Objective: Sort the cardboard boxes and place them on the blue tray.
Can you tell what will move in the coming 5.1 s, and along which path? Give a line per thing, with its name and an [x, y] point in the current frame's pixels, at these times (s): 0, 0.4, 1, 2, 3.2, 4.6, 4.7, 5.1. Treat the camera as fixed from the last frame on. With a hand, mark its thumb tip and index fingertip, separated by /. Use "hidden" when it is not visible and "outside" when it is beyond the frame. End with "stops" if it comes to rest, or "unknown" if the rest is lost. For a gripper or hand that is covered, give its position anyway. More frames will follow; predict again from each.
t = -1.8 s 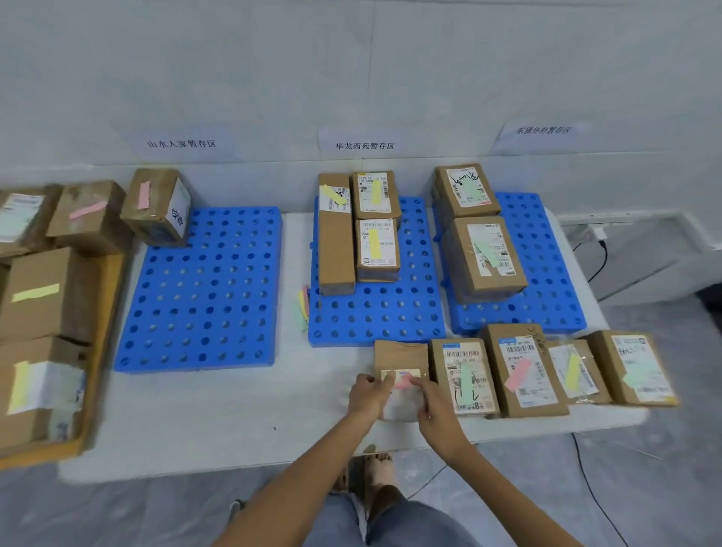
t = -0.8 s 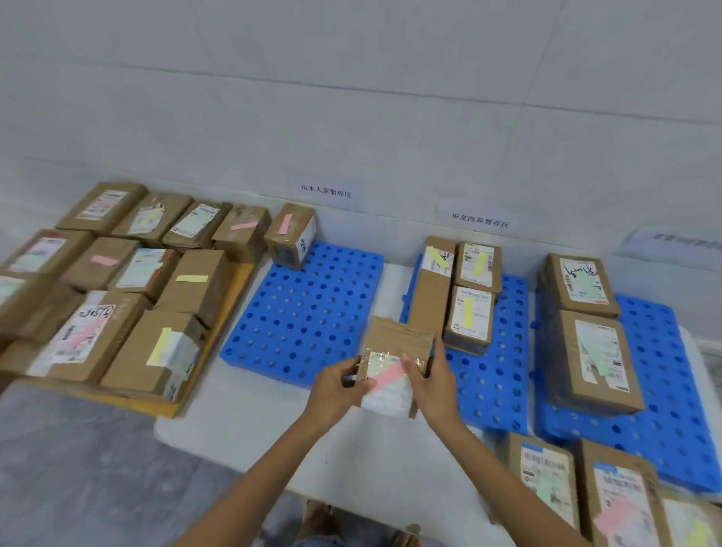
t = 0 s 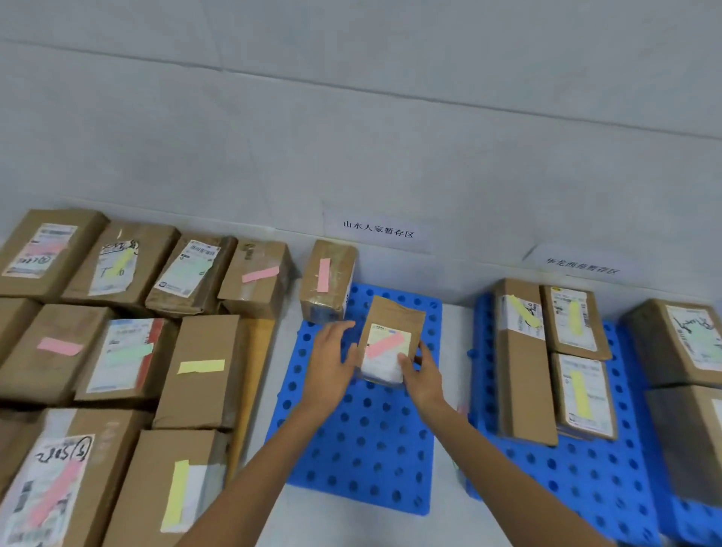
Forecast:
small cardboard box with pink tag: [389, 341] [379, 294] stops
left hand: [354, 343]/[353, 324] [329, 299]/[326, 279] [428, 369]/[435, 347] outside outside outside outside outside
right hand: [400, 353]/[417, 340] [390, 299]/[399, 294] [505, 355]/[490, 353] outside outside outside outside outside

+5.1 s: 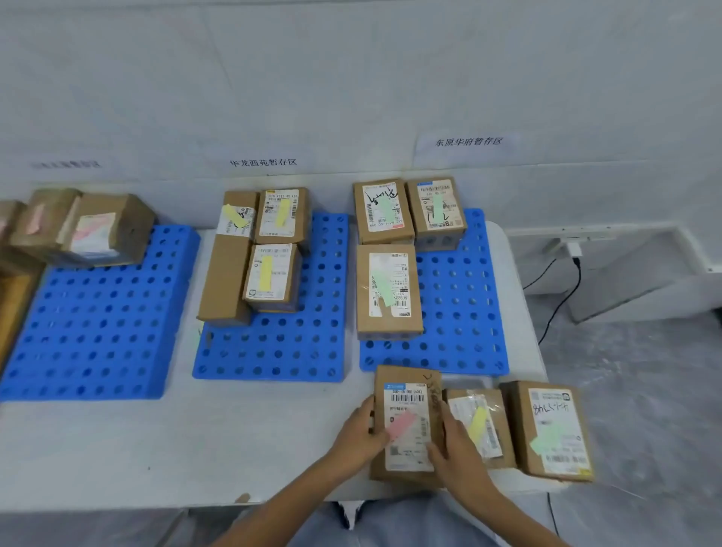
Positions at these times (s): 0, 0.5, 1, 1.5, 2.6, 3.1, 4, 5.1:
medium box with pink tag and blue-cornered label: [407, 425] [285, 420] [112, 278] [145, 232] stops
small taped box with yellow tag: [479, 426] [479, 426] [479, 426] [479, 426] [479, 426] [460, 428] [273, 371] [220, 351]
left hand: [400, 427]/[395, 399] [250, 421]/[246, 381] [55, 280]/[60, 258] [86, 257]/[89, 232] [410, 409]/[416, 400] [452, 469]/[448, 429] [235, 393]/[227, 385] [175, 366]/[183, 358]
right hand: [427, 441]/[438, 397] [293, 440]/[313, 391] [85, 311]/[96, 265] [148, 254]/[152, 222] [529, 413]/[514, 412] [495, 447]/[488, 431] [294, 394]/[284, 381] [238, 358]/[240, 337]

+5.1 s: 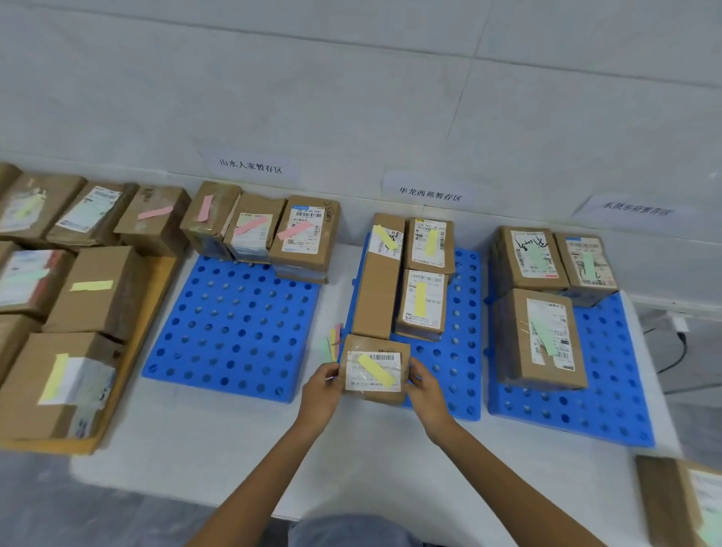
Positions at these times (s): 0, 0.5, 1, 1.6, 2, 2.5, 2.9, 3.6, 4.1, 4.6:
box with green tag and handwritten label: [683, 502] [683, 502] [683, 502] [684, 410] [598, 358] [595, 330] [611, 333] stops
large box with yellow tag and wraparound label: [59, 386] [59, 386] [59, 386] [59, 386] [59, 386] [59, 386] [59, 386] [59, 386] [63, 380] [56, 366]
left hand: [342, 377]/[347, 369] [455, 374]/[474, 358] [714, 541]/[688, 497] [713, 471]/[710, 431] [581, 368]/[579, 324] [572, 358]/[555, 319] [486, 402]/[460, 370] [80, 434]/[71, 409] [4, 420]/[6, 406] outside
right hand: [403, 381]/[400, 360] [536, 388]/[520, 384] outside outside [649, 402]/[647, 361] [636, 361]/[628, 329] [597, 369]/[577, 360] [237, 375]/[222, 387] [61, 383]/[71, 362] [68, 359]/[60, 331]

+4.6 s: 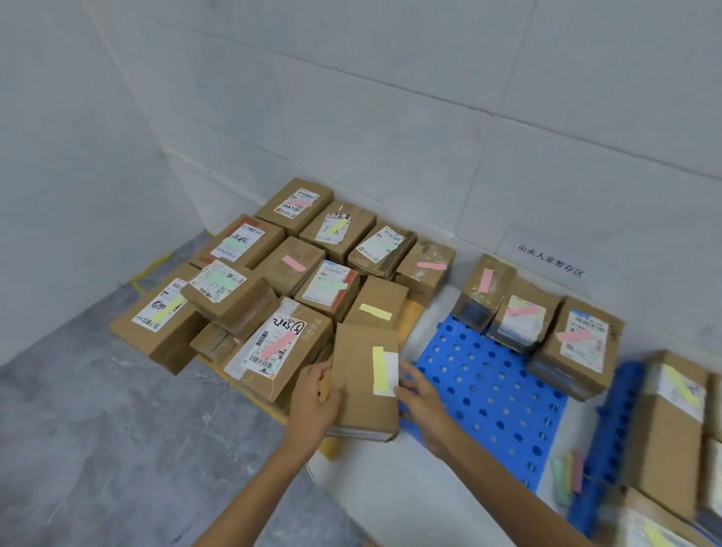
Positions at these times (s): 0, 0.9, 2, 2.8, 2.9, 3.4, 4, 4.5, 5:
large box with yellow tag and wraparound label: [365, 381] outside outside outside outside stops
plain cardboard box with yellow tag: [377, 307] [377, 307] [377, 307] [377, 307] [377, 307] [377, 307] [379, 326] [472, 315] outside
left hand: [339, 383]/[337, 362] outside outside outside outside [457, 368]/[452, 344] [366, 335]/[359, 323] [459, 319]/[451, 290] outside
right hand: [395, 388]/[394, 360] outside outside outside outside [555, 394]/[541, 381] [392, 336]/[392, 324] [500, 336]/[511, 312] outside

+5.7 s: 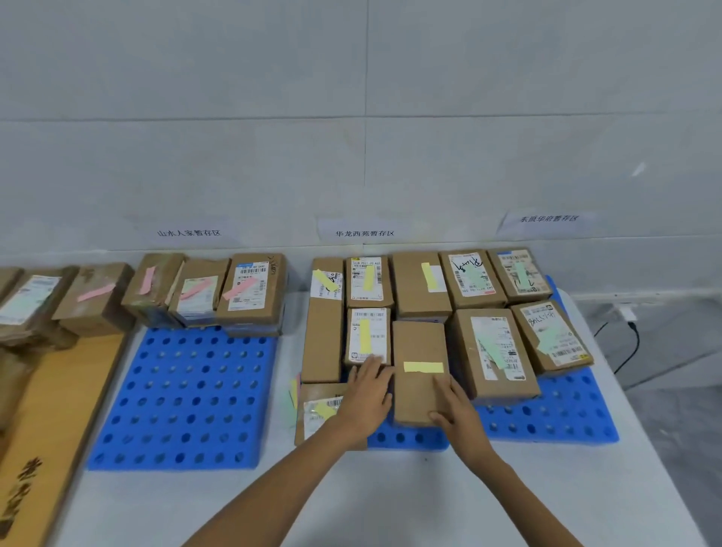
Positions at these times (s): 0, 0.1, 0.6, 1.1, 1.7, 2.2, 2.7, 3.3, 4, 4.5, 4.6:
plain cardboard box with yellow tag: [422, 371] [423, 368] [413, 352] stops
large box with pink tag and white tape: outside outside outside outside outside [122, 386] [147, 355] [139, 352] stops
box with green tag and wide white label: outside outside outside outside outside hidden hidden outside outside [251, 332] [309, 330]
left hand: [386, 390]/[394, 364] [371, 383]/[379, 358] [185, 390]/[189, 372] outside outside [39, 422]/[45, 392] [75, 386]/[75, 357] outside outside [214, 349]/[192, 325] [278, 346]/[256, 320]
right hand: [432, 414]/[437, 374] [434, 409]/[436, 371] [317, 366]/[307, 357] outside outside [95, 420]/[125, 377] [137, 398]/[155, 354] outside outside [276, 363]/[290, 322] [336, 363]/[349, 321]

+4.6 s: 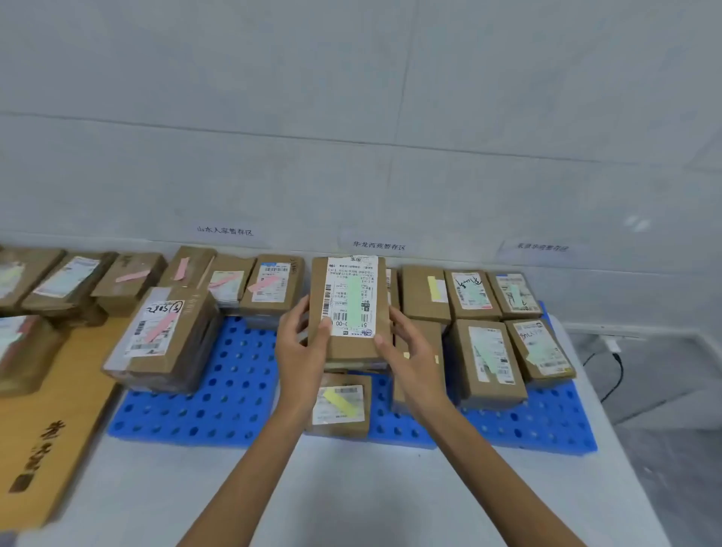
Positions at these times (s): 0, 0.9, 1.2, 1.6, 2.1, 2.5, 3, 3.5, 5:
box with green tag and wide white label: [350, 309] [518, 307] [492, 280] stops
small box with green tag and red-edged label: [20, 352] [20, 352] [20, 352] [20, 352] [20, 352] [20, 352] [20, 352] [30, 345] [336, 325]
left hand: [327, 316]/[310, 294] [514, 308]/[497, 289] [501, 289]/[490, 274] [482, 282]/[471, 268] [198, 400]/[208, 380] outside outside outside [312, 315]/[294, 298]
right hand: [374, 335]/[385, 303] [568, 316]/[562, 304] [526, 294]/[522, 271] [542, 288]/[535, 263] [334, 352]/[322, 355] [175, 406]/[167, 412] [80, 363]/[65, 373] outside/[14, 335] [358, 315]/[352, 300]

